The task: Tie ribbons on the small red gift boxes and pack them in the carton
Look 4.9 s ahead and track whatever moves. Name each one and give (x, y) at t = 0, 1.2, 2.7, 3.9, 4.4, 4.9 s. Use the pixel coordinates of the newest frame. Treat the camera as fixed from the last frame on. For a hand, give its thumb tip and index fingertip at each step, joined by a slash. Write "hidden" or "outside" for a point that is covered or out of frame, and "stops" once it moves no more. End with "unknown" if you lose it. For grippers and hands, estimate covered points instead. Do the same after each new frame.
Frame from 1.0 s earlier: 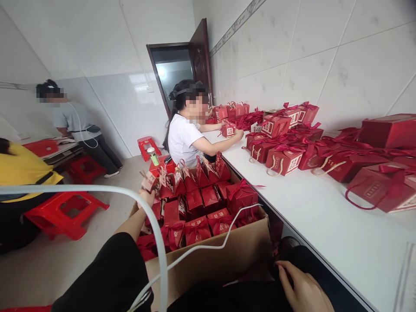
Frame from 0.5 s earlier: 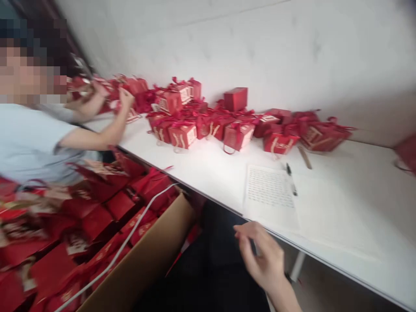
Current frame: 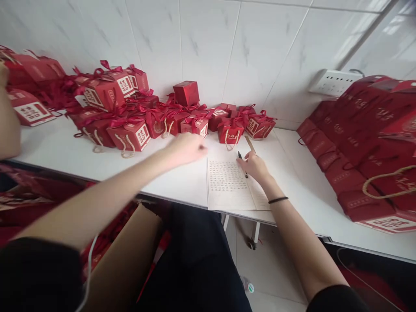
black-capped pen: (242, 164) (260, 190) (262, 179) hidden hidden (262, 186)
left hand: (208, 151)/(206, 155) (238, 170)/(240, 164) (239, 170)/(240, 165) (236, 170)/(236, 163) stops
right hand: (240, 159)/(246, 160) (239, 176)/(243, 184) (237, 180)/(249, 194) unknown

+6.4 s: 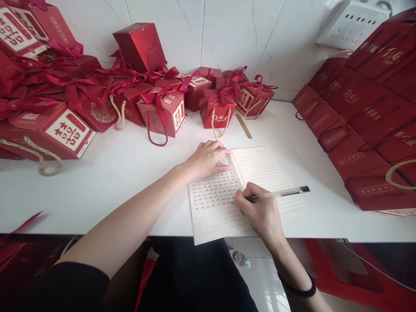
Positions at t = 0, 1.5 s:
black-capped pen: (274, 194) (236, 156)
left hand: (230, 167)/(230, 157) (167, 120)/(133, 103)
right hand: (237, 191)/(251, 204) (243, 148)/(240, 155)

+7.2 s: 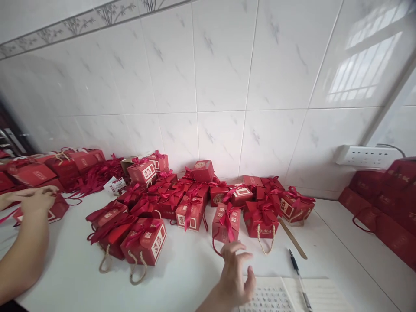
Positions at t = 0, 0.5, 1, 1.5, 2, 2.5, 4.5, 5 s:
hexagonal red gift box: (202, 171) (202, 173) (204, 171) (205, 171) (202, 187) hidden (196, 181) (196, 181)
red gift box with gold rope handle: (144, 241) (144, 241) (144, 241) (144, 241) (144, 241) (144, 241) (276, 252) (268, 250)
left hand: (246, 269)/(252, 258) (258, 270)/(253, 274) unknown

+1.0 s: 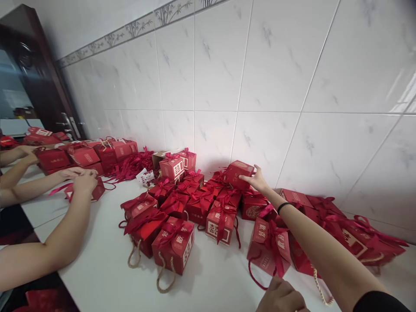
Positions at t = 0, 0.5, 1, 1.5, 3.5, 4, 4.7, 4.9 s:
hexagonal red gift box: (239, 175) (247, 176) (246, 195) hidden (231, 185) stops
red gift box with gold rope handle: (174, 244) (174, 244) (174, 244) (174, 244) outside (346, 305) outside (342, 309)
right hand: (239, 175)/(251, 164) (257, 175)/(246, 179) (263, 198)/(256, 197) unknown

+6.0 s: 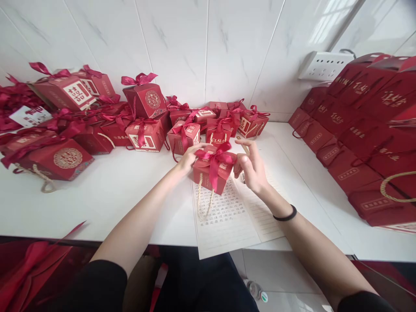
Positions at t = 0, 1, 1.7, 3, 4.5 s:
red gift box with gold rope handle: (213, 169) (214, 164) (215, 162) (217, 162) (215, 158)
left hand: (205, 149)/(210, 151) (208, 172)/(215, 156) (204, 150)/(212, 156) (214, 154)/(216, 157) (208, 148)/(204, 156)
right hand: (238, 154)/(233, 145) (222, 157)/(232, 163) (221, 166)/(234, 172) (193, 182)/(195, 198) (228, 152)/(233, 162)

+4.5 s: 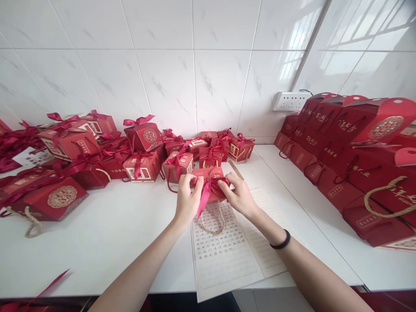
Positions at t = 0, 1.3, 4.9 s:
right hand: (220, 180)/(225, 189) (223, 190)/(229, 160) (235, 196)/(233, 193)

